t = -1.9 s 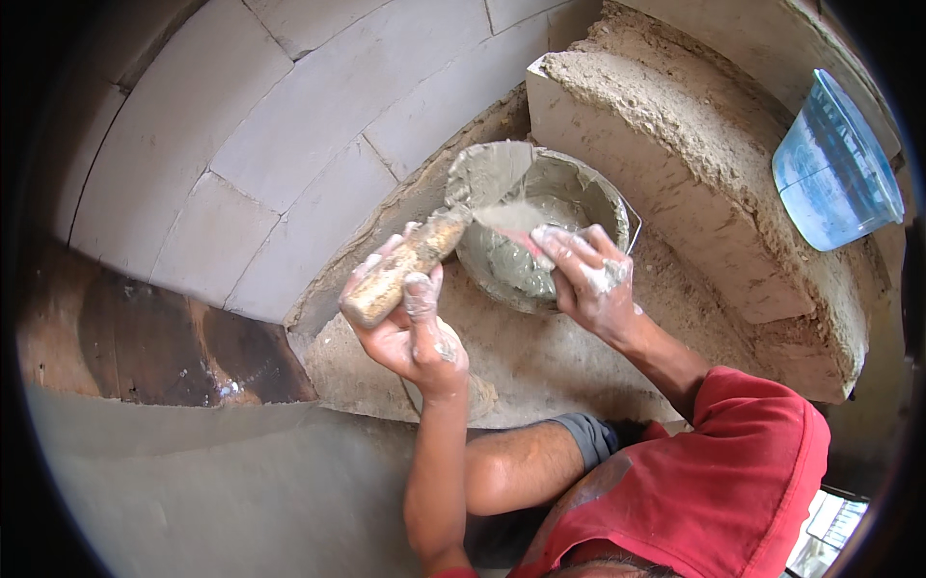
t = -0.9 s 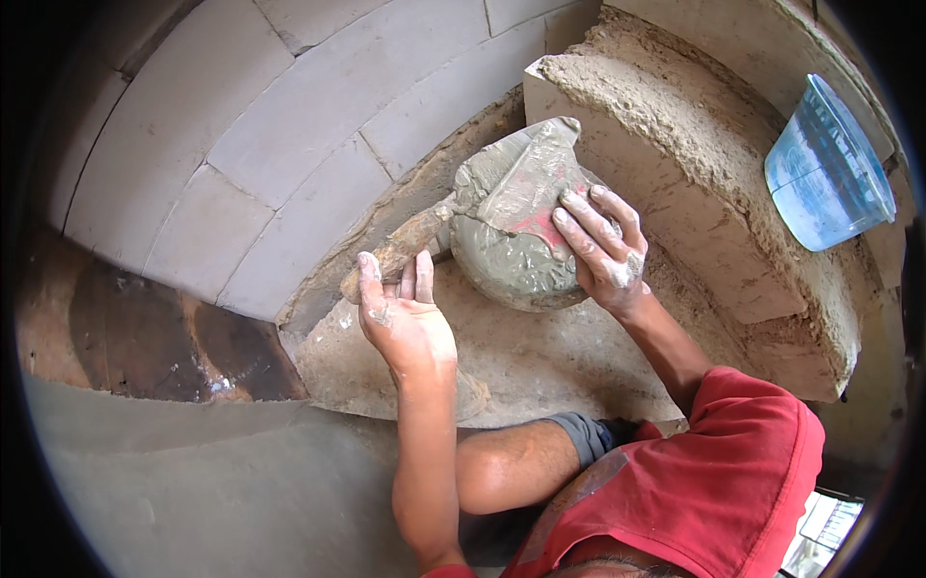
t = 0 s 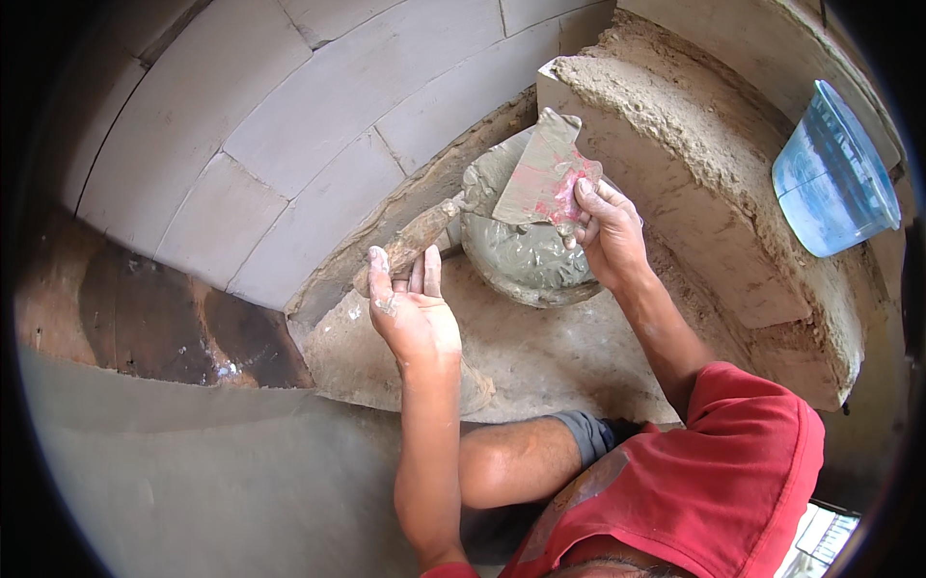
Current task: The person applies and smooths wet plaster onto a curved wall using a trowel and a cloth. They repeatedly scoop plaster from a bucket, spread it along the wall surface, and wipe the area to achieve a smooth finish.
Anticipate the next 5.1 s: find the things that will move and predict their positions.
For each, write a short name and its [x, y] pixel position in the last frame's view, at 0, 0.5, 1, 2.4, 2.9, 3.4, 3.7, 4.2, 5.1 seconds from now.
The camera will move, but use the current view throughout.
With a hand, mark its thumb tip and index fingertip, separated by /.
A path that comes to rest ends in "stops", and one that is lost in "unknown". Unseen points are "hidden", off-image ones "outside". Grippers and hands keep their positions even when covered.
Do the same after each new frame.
wooden-handled trowel: [457, 205] [453, 208] [452, 205] [464, 212] [453, 230] [443, 246] stops
flat red plaster scraper: [548, 176] [561, 207] [561, 157] [635, 176] [480, 222] [234, 480] [215, 531] [188, 499] [163, 488]
left hand: [369, 253]/[379, 246] [361, 257]/[372, 251] [365, 256]/[372, 252] [410, 232]/[418, 233] [394, 359]/[353, 345] [148, 538]/[104, 504] unknown
right hand: [584, 181]/[567, 187] [592, 208]/[581, 213] [577, 207]/[568, 178] [657, 183]/[648, 173] [526, 233]/[504, 223] [269, 487]/[226, 472] [245, 532]/[200, 512] [217, 512]/[174, 486] [191, 505]/[151, 479]

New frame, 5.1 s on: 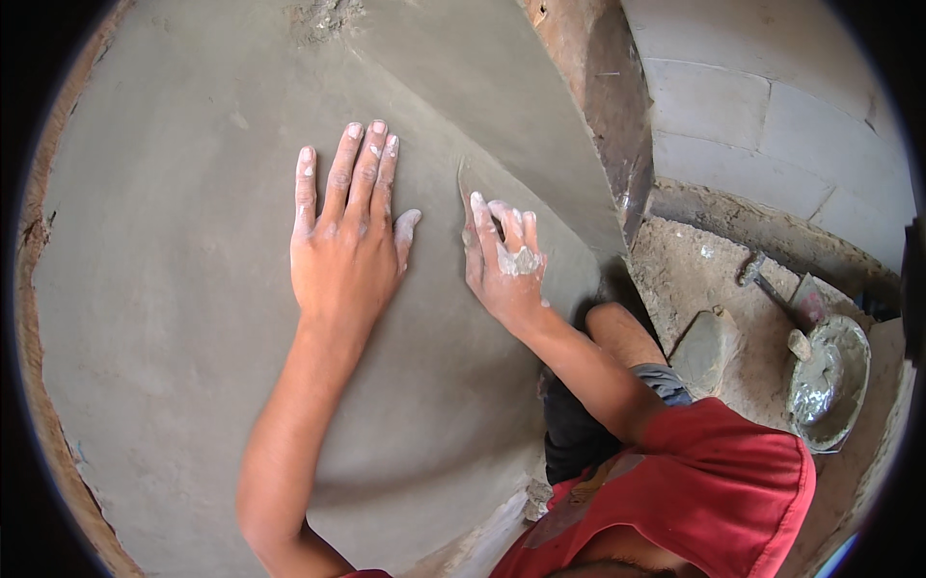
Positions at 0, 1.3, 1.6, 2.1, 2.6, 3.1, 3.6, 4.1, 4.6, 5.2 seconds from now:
flat red plaster scraper: [467, 199] [472, 178] [471, 171] [443, 167] [461, 164] [437, 159] [455, 158] [449, 160] [467, 175] [452, 167]
left hand: [409, 211]/[393, 139] [411, 202]/[396, 130] [410, 197]/[389, 125] [411, 196]/[389, 125] [412, 195]/[392, 123] stops
right hand: [474, 233]/[472, 187] [475, 217]/[472, 167] [472, 211]/[471, 165] [465, 213]/[460, 168] [465, 208]/[463, 159] [458, 204]/[454, 157] [461, 203]/[460, 153] [462, 213]/[460, 164] [471, 221]/[473, 172] [464, 219]/[469, 170]

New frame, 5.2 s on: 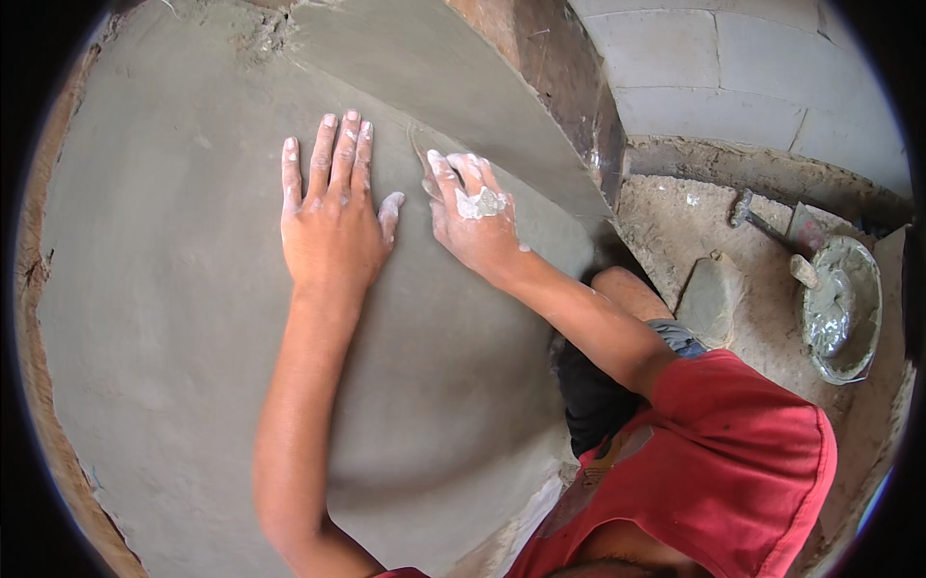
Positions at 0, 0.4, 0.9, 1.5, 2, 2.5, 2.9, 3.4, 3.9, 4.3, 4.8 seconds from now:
flat red plaster scraper: [424, 159] [438, 163] [424, 160] [439, 182] [430, 169] [454, 179] [448, 180] [462, 181] [480, 192] [471, 191] [479, 192]
right hand: [445, 206]/[439, 159] [448, 206]/[443, 160] [444, 210]/[438, 164] [446, 219]/[440, 171] [446, 217]/[443, 169] [460, 217]/[458, 171] [458, 218]/[456, 175] [474, 221]/[473, 179] [486, 225]/[485, 185] [478, 226]/[479, 186] [486, 229]/[488, 192]

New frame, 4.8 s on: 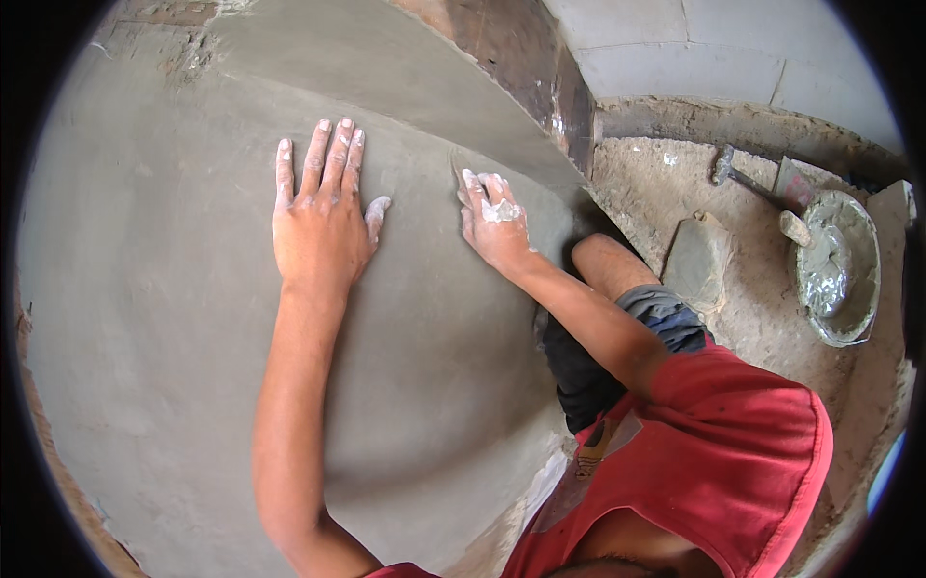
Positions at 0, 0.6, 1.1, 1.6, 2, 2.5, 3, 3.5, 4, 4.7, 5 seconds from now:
flat red plaster scraper: [460, 176] [470, 181] [477, 188] [445, 218] [461, 189] [475, 181] [479, 191] [462, 175] [475, 177] [468, 186] [466, 190]
right hand: [471, 209]/[469, 175] [480, 213]/[481, 180] [477, 221]/[477, 186] [464, 230]/[457, 194] [474, 219]/[473, 186] [484, 212]/[485, 181] [483, 216]/[483, 183] [479, 213]/[478, 180] [477, 215]/[479, 180] stops

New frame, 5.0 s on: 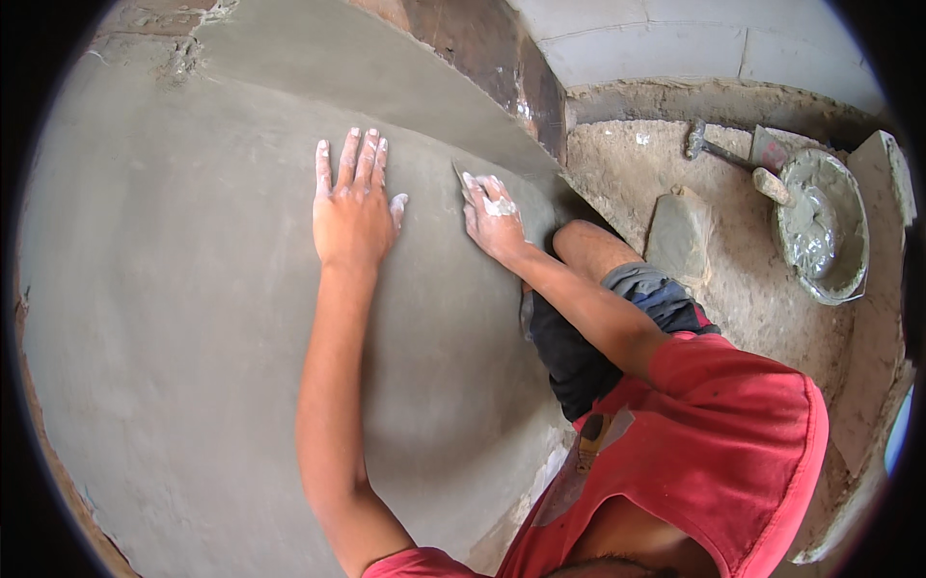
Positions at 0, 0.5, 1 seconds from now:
flat red plaster scraper: [460, 181] [501, 194] [521, 161]
right hand: [470, 206]/[466, 176] [505, 210]/[505, 190] [528, 176]/[523, 155]

